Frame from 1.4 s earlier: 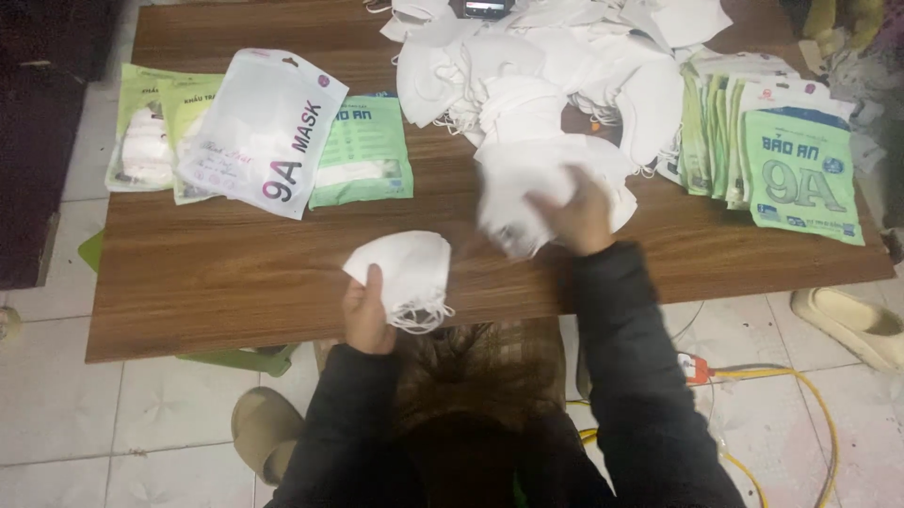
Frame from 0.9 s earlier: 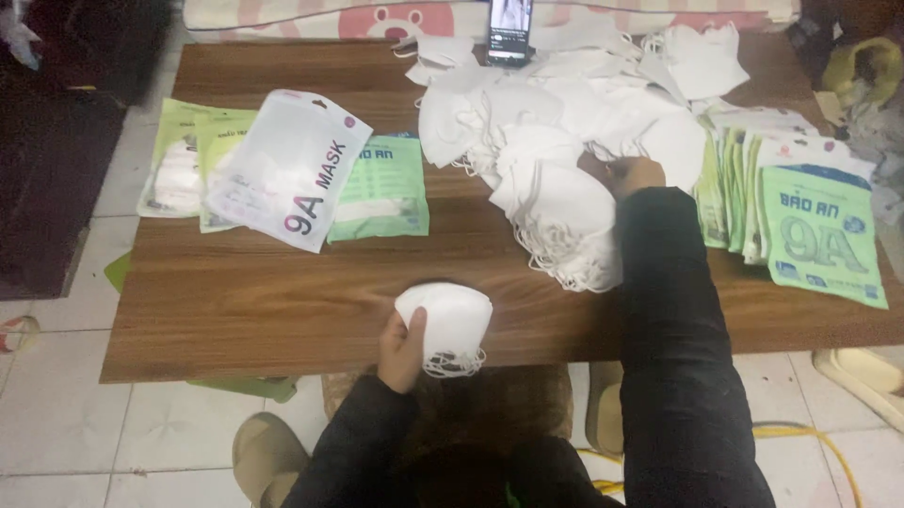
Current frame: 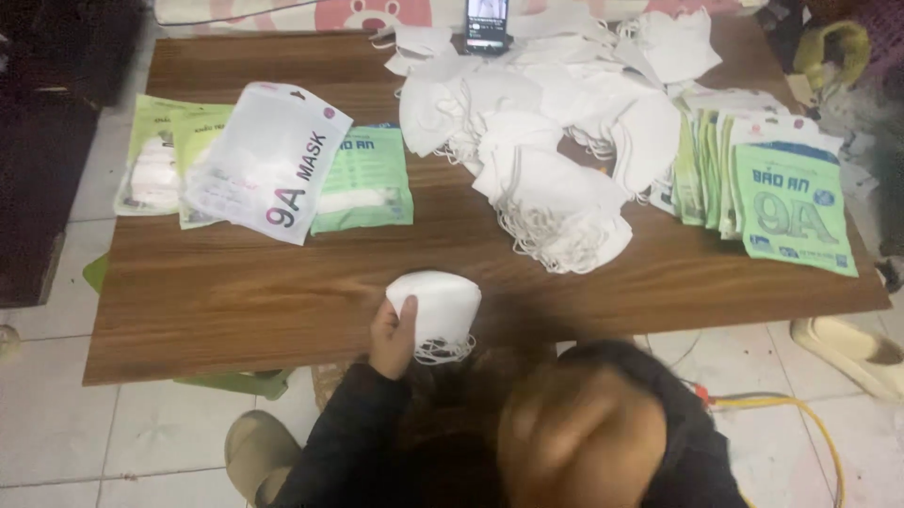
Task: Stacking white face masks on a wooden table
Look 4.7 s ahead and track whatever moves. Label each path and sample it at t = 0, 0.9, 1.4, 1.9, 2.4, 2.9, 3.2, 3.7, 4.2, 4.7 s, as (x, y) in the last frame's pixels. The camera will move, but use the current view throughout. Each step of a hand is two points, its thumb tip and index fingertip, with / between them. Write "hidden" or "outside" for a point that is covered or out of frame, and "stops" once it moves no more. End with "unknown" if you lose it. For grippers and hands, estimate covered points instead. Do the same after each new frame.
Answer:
single white folded mask: hidden hidden (549, 177) (548, 186) (487, 262) (438, 309) hidden hidden hidden hidden
right hand: (555, 349)/(538, 350) (550, 184)/(573, 162) (570, 167)/(582, 155) (571, 183)/(575, 174) (513, 237)/(512, 229) (454, 293)/(456, 283) (537, 192)/(549, 176) (552, 195)/(573, 174) (564, 170)/(570, 166) (551, 196)/(565, 170)

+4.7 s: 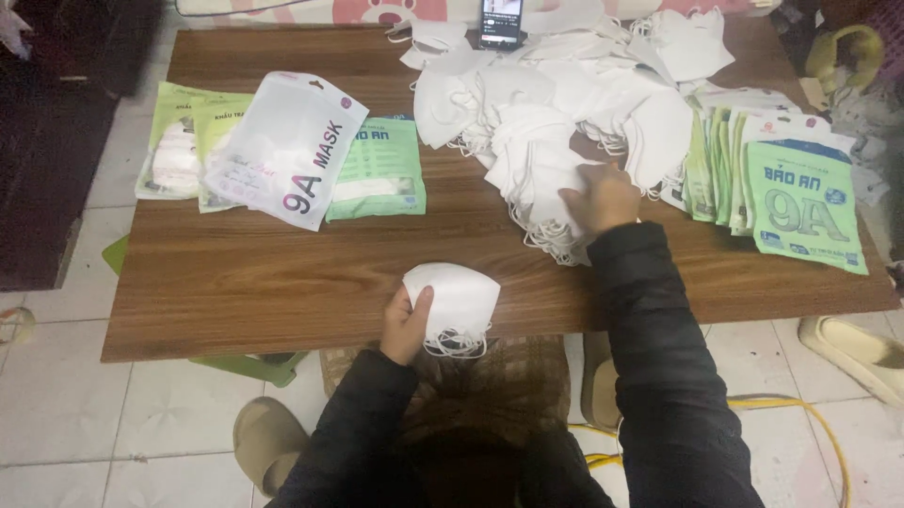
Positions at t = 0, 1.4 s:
single white folded mask: (559, 183) (458, 304)
right hand: (564, 189)/(579, 163) (451, 284)/(459, 273)

